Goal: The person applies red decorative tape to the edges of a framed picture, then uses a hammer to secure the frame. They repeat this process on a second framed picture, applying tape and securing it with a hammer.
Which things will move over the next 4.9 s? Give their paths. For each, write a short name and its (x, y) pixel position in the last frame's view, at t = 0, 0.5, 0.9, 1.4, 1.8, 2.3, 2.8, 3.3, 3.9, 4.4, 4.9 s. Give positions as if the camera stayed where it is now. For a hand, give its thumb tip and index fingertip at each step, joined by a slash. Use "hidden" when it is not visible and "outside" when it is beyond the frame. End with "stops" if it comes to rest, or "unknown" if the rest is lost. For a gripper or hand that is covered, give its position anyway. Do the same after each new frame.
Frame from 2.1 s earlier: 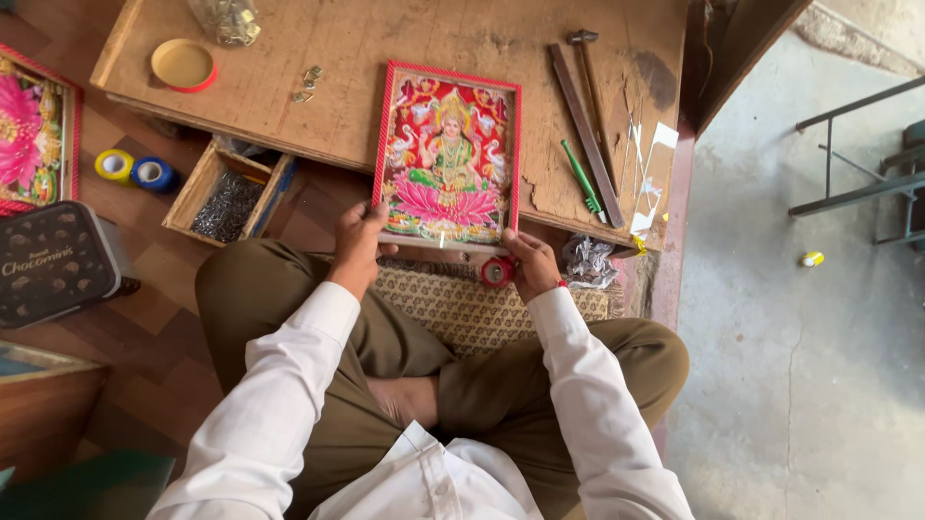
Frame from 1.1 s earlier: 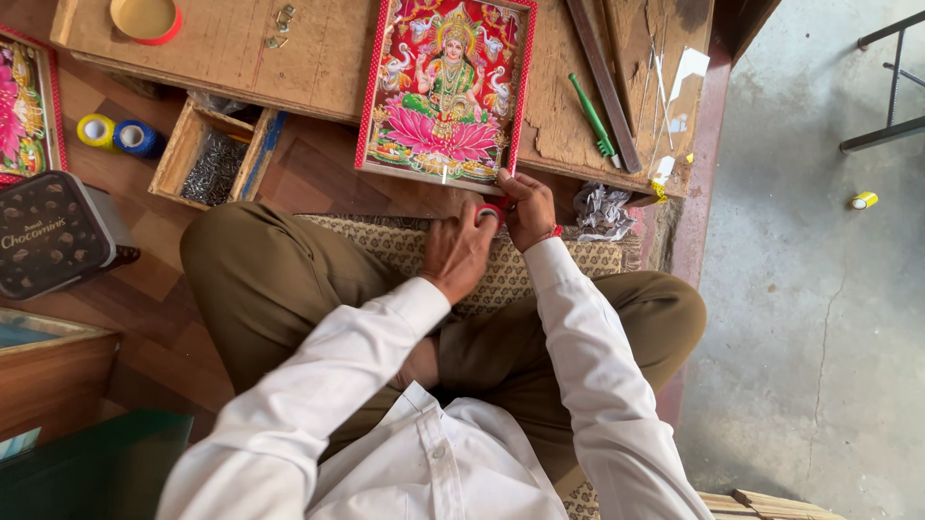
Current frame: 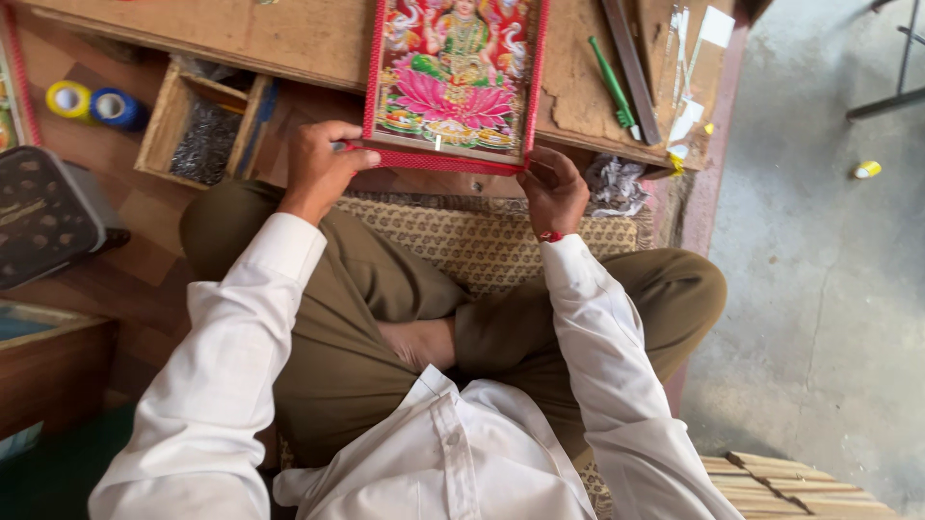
red-edged framed picture of goddess on pink lotus: (455, 65) (462, 63) (460, 63) (459, 62) (463, 62) (455, 44) (458, 49) (470, 44) (470, 33) (468, 41) (466, 42)
red tape roll: (341, 147) (342, 143) (342, 140) (342, 138) (370, 172) (368, 175) (368, 176) (373, 176) (388, 163) stops
thin glass strip: hidden hidden hidden hidden hidden hidden (685, 72) (701, 63) (684, 60) (382, 185) (365, 169)
left hand: (378, 156)/(363, 129) (373, 140)/(366, 135) (372, 135)/(362, 134) (373, 135)/(364, 136) (387, 151)/(385, 153) (387, 149)/(389, 152) (390, 148)/(390, 148) (391, 147)/(392, 148) (398, 136)/(398, 140) (394, 133)/(401, 138) (390, 133)/(398, 144)
right hand: (520, 177)/(530, 154) (524, 164)/(531, 158) (522, 164)/(529, 158) (523, 160)/(532, 153) (542, 136)/(562, 137) (393, 137)/(427, 131) (687, 96)/(701, 93) (680, 97)/(708, 99) (702, 93)/(718, 90) (436, 220)/(444, 144) (417, 217)/(422, 149)

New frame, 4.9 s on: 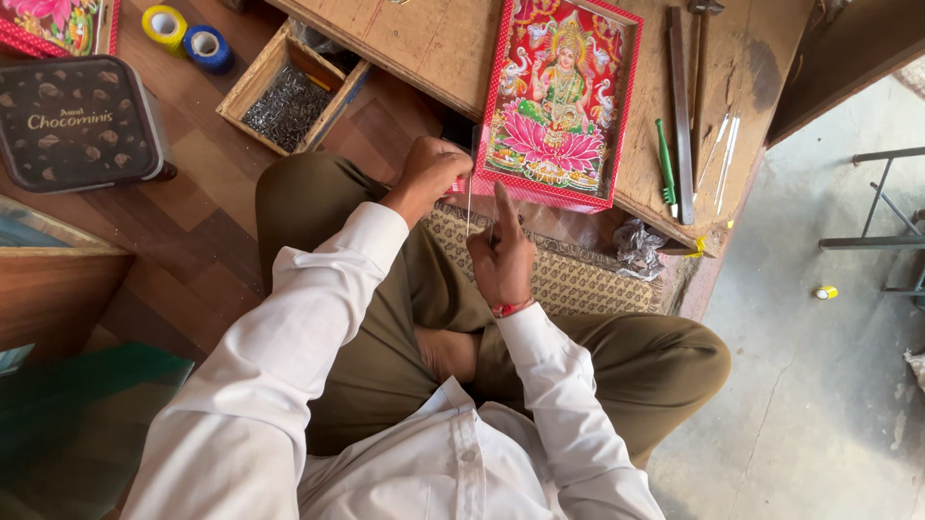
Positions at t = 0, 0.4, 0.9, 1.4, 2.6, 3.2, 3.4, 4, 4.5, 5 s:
red-edged framed picture of goddess on pink lotus: (561, 101) (560, 95) (560, 95) (564, 93) (664, 159) (573, 205) (570, 207) (562, 217) (563, 224) (538, 212)
red tape roll: (455, 185) (429, 89) (416, 31) (405, 39) stops
thin glass strip: (471, 191) (703, 165) (727, 171) (724, 165) hidden hidden hidden hidden hidden hidden
left hand: (471, 158)/(474, 170) (442, 87)/(434, 31) (445, 41)/outside (494, 126)/(490, 139) (597, 154)/(579, 45) (508, 176)/(506, 154) (515, 160)/(508, 154) (503, 161)/(491, 173) (498, 171)/(493, 181) (494, 174)/(492, 179)
right hand: (475, 242)/(503, 182) (675, 192)/(737, 164) (713, 198)/(741, 192) (471, 166)/(495, 148) (723, 255)/(740, 230) (655, 221)/(658, 215) (668, 217)/(658, 218) (659, 227)/(652, 230) (669, 237)/(666, 223) (558, 228)/(572, 212)

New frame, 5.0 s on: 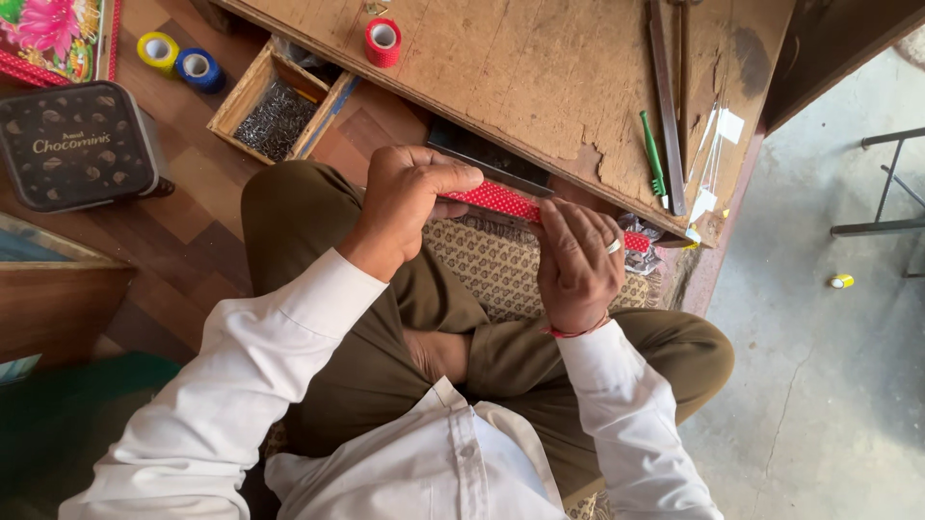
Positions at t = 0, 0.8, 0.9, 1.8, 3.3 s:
red-edged framed picture of goddess on pink lotus: (513, 205) (581, 223) (593, 221) (528, 191) (713, 179)
left hand: (468, 170)/(467, 175) (516, 197)/(526, 183) (511, 196)/(517, 182) (605, 194)/(618, 191) (502, 170)/(473, 115)
right hand: (534, 220)/(544, 202) (556, 229)/(569, 210) (594, 241)/(603, 211) (650, 197)/(628, 175) (909, 204)/(893, 159)

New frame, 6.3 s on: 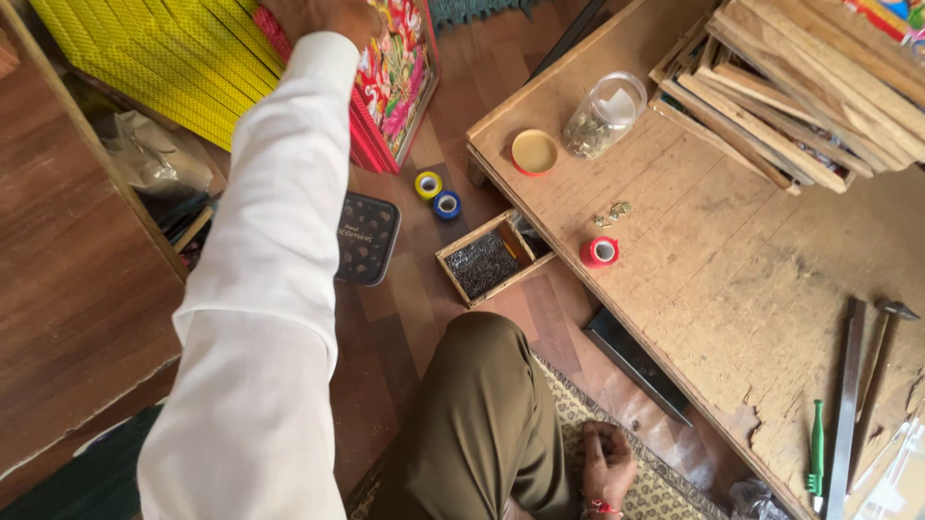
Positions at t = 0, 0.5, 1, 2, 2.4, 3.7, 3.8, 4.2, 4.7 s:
wooden framed picture with blue arch: (889, 17) (889, 17) hidden hidden hidden hidden (730, 47) (707, 342) (724, 359)
yellow tape roll: (428, 185) (428, 185) (428, 185) (425, 198) hidden hidden hidden (439, 242) (439, 242)
right hand: (589, 424)/(589, 422) (590, 431)/(591, 424) outside (673, 430)/(680, 415) (693, 454)/(705, 427) (837, 397)/(852, 385) (803, 381)/(814, 370) (894, 435)/(900, 427) (682, 376)/(693, 357)

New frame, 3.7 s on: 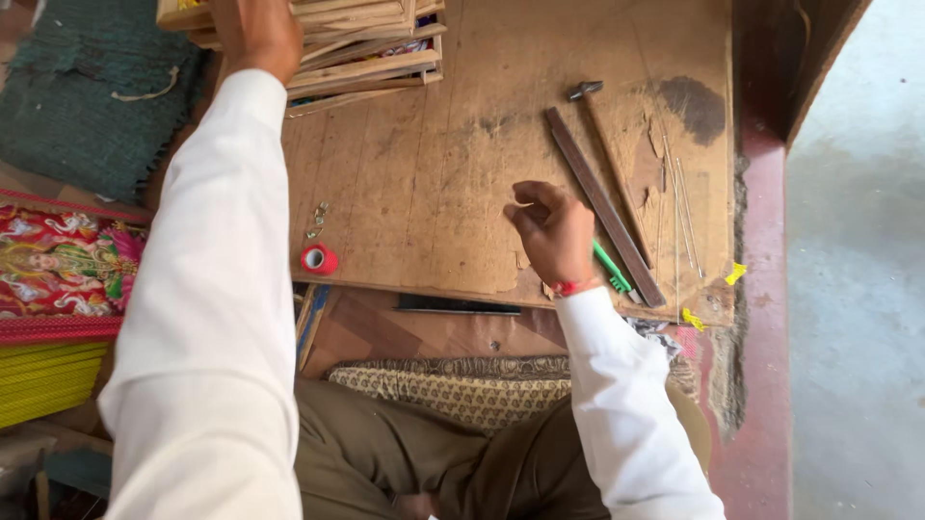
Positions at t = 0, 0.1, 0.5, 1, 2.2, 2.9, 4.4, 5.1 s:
wooden framed picture with blue arch: hidden (203, 46) (434, 242) stops
clear glass pane: hidden hidden hidden hidden outside (403, 232) (451, 243) (450, 239)
right hand: (508, 205)/(516, 184) (519, 203)/(523, 186) (590, 188)/(596, 175) (479, 267)/(476, 245) (467, 275)/(470, 253) (532, 294)/(522, 259) (532, 314)/(538, 280) (540, 298)/(540, 263)

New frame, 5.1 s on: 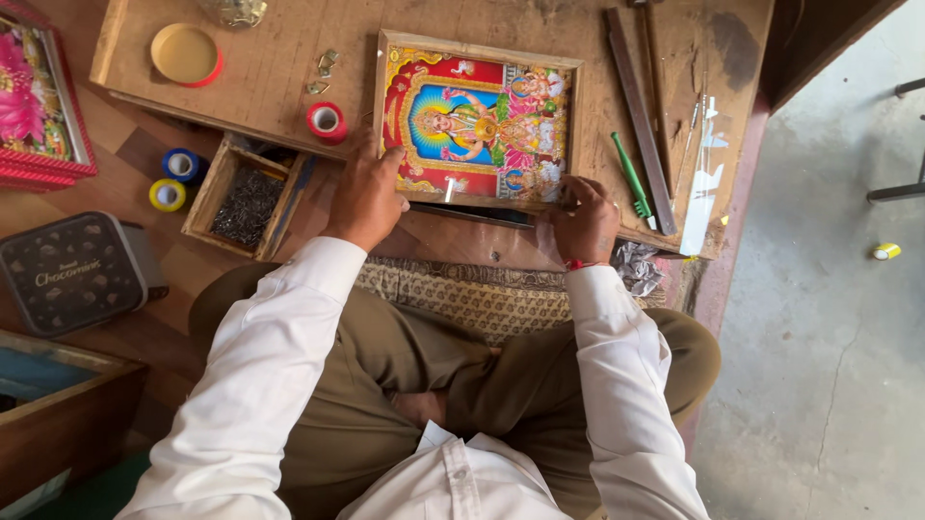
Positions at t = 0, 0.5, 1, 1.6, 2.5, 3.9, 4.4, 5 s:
clear glass pane: (474, 133) (474, 128) (471, 128) (485, 123) (485, 123) (482, 122) (473, 121) (486, 119)
crumpled paper wad: (636, 267) (636, 267) (636, 267) (648, 278) (539, 225) (426, 70) (570, 76) (439, 162)
left hand: (405, 203)/(399, 147) (409, 206)/(402, 154) (416, 210)/(406, 156) (636, 290)/(664, 266) (506, 208)/(520, 210) (380, 89)/(399, 29) (393, 123)/(398, 34) (391, 128)/(395, 34)
right hand: (555, 210)/(565, 175) (560, 209)/(571, 176) (639, 234)/(667, 210) (706, 243)/(715, 235) (536, 215)/(551, 181) (362, 122)/(390, 51) (482, 96)/(556, 46) (363, 231)/(391, 148)

